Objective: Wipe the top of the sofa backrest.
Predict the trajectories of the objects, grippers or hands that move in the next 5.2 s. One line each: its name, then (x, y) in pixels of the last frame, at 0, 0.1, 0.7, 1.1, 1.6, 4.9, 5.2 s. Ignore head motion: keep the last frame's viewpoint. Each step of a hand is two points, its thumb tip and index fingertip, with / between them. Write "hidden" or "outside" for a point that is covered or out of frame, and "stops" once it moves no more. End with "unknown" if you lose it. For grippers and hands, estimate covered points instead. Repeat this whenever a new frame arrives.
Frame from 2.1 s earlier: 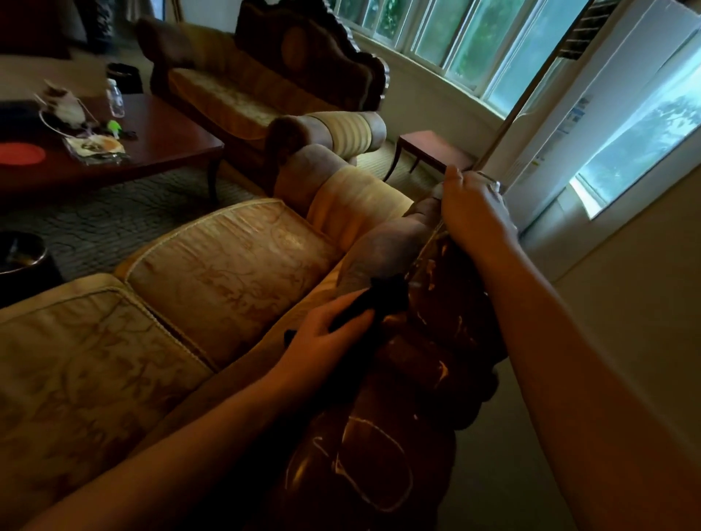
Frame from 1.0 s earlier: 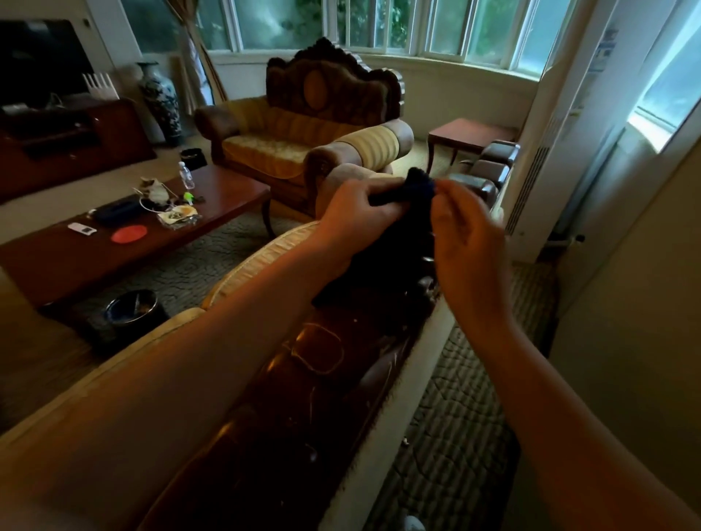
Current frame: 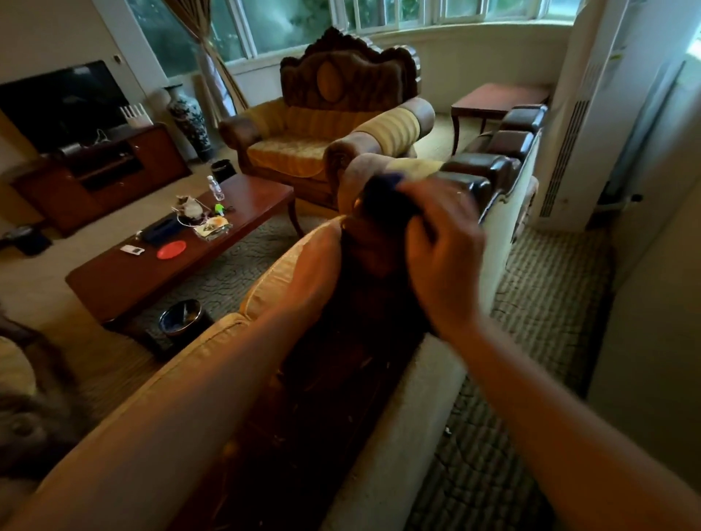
dark blue cloth: (394, 224) (375, 304) (424, 313) (461, 253) (471, 243) (491, 226) (453, 306)
left hand: (347, 232)/(361, 237) (352, 261)/(357, 268) (328, 224)/(345, 253) (333, 217)/(344, 252) (340, 218)/(350, 247) (417, 171)/(416, 182) (417, 173)/(416, 182)
right hand: (412, 222)/(398, 192) (355, 300)/(336, 279) (422, 309)/(444, 273) (452, 265)/(470, 241) (448, 267)/(462, 234) (479, 212)/(469, 214) (441, 302)/(427, 304)

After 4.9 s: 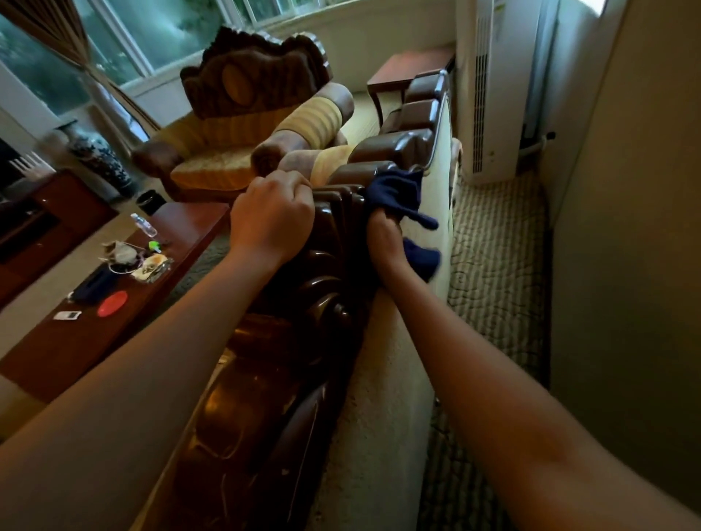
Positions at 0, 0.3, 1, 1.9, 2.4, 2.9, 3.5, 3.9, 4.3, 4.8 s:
dark blue cloth: (401, 214) (384, 303) (386, 308) (338, 220) (260, 251) (252, 268) (285, 278) (278, 281) (275, 317) (239, 383)
left hand: (299, 181)/(311, 189) (300, 183)/(311, 189) (299, 178)/(305, 186) (232, 337)/(254, 359) (227, 361)/(254, 356) (238, 358)/(258, 357) (230, 369)/(251, 356) (218, 368)/(241, 347) (213, 374)/(243, 375) (223, 353)/(239, 357)
right hand: (383, 203)/(378, 205) (371, 304)/(361, 308) (369, 292)/(352, 313) (295, 255)/(314, 264) (268, 287)/(287, 292) (224, 302)/(215, 253) (188, 337)/(236, 319) (185, 349)/(230, 327) (183, 369)/(212, 363) (210, 417)/(221, 383)

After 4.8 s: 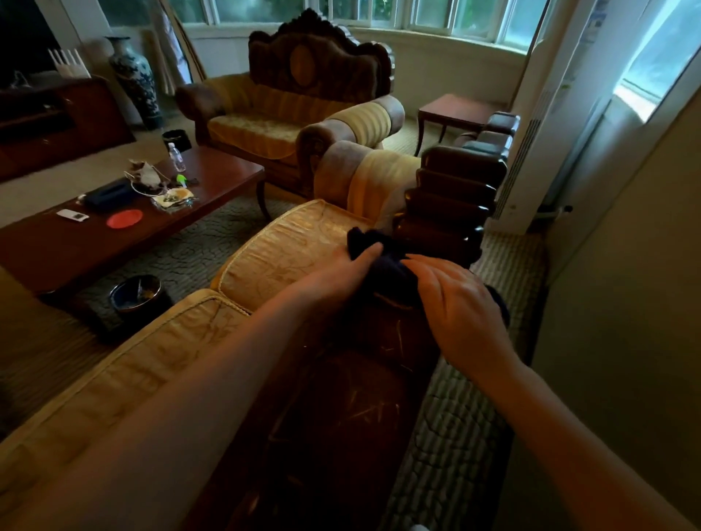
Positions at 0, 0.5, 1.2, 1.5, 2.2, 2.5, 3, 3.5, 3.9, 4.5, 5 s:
dark blue cloth: (400, 268) (407, 279) (433, 283) (426, 282) (467, 324) (455, 333) (459, 352) (425, 296) (458, 335) (424, 262) (461, 320)
left hand: (381, 246)/(370, 261) (407, 250)/(398, 249) (428, 264)/(448, 261) (403, 230)/(419, 229) (399, 226)/(409, 236) (402, 227)/(414, 244) (400, 228)/(409, 249) (389, 227)/(397, 243) (387, 226)/(398, 245) (384, 229)/(402, 239) (385, 230)/(397, 243)
right hand: (423, 266)/(399, 259) (429, 280)/(411, 265) (439, 272)/(444, 267) (461, 266)/(450, 277) (458, 304)/(455, 294) (470, 274)/(471, 269) (462, 285)/(467, 272) (442, 250)/(424, 237) (456, 296)/(459, 275) (424, 256)/(415, 238) (472, 269)/(474, 264)

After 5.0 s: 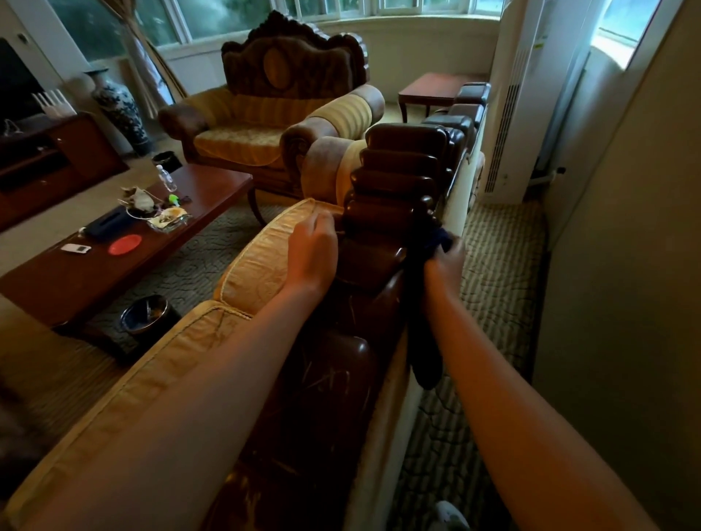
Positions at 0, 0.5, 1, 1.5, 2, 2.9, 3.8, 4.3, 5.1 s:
dark blue cloth: (425, 290) (417, 303) (362, 246) (340, 256) (338, 246) (285, 278) (310, 238) (299, 269) (395, 332)
left hand: (328, 213)/(349, 224) (329, 215)/(351, 222) (334, 220)/(342, 227) (295, 245)/(316, 224) (338, 248)/(342, 245) (306, 277)/(321, 281) (329, 236)/(343, 242) (316, 269)/(328, 279) (388, 301)/(424, 291)
right hand: (428, 240)/(430, 234) (409, 260)/(420, 246) (360, 172)/(361, 155) (373, 256)/(351, 249) (379, 194)/(358, 209) (376, 207)/(356, 216) (379, 205)/(358, 218) (385, 203)/(363, 220) (427, 265)/(411, 254)

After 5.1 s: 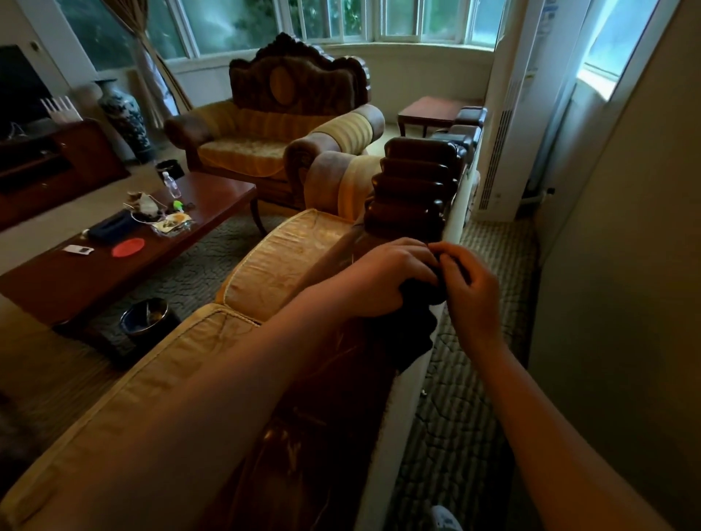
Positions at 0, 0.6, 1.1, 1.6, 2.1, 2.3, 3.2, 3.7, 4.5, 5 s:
dark blue cloth: (414, 312) (361, 265) (379, 259) (414, 280) (406, 331) (391, 279) (416, 335) (394, 315) (363, 364) (357, 334)
left hand: (409, 285)/(440, 277) (337, 280)/(359, 255) (365, 287)/(365, 261) (343, 281)/(348, 263) (342, 283)/(348, 266) (342, 289)/(351, 273) (297, 286)/(314, 296) (284, 290)/(301, 289) (271, 296)/(284, 284) (218, 317)/(245, 321)
right hand: (442, 255)/(429, 246) (371, 293)/(377, 258) (360, 270)/(361, 248) (420, 276)/(422, 249) (403, 334)/(405, 304) (388, 287)/(384, 261) (411, 316)/(418, 295) (404, 297)/(409, 271) (365, 380)/(374, 346) (356, 349)/(356, 317)

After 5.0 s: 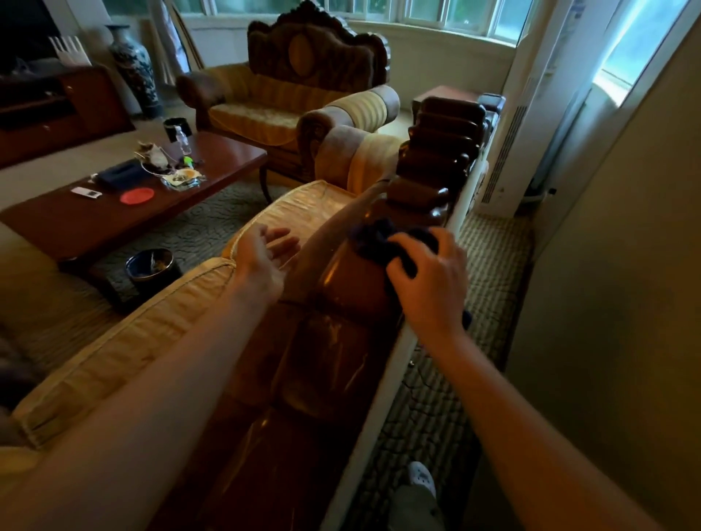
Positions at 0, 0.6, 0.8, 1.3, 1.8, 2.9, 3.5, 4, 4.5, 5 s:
dark blue cloth: (392, 246) (365, 231) (341, 259) (326, 272) (307, 282) (356, 276) (330, 260) (315, 306) (297, 335) (268, 377)
left hand: (269, 227)/(293, 232) (245, 224)/(272, 234) (244, 224)/(271, 234) (243, 227)/(269, 244) (268, 223)/(293, 239) (286, 267)/(295, 259) (232, 336)/(245, 329) (249, 412)/(245, 429) (253, 441)/(262, 411) (258, 444)/(260, 419)
right hand: (390, 258)/(392, 234) (285, 282)/(308, 268) (304, 275)/(307, 266) (305, 271)/(318, 265) (297, 271)/(311, 270) (272, 321)/(283, 313) (266, 338)/(272, 313) (266, 336)/(275, 312) (255, 340)/(276, 318) (269, 376)/(284, 368)

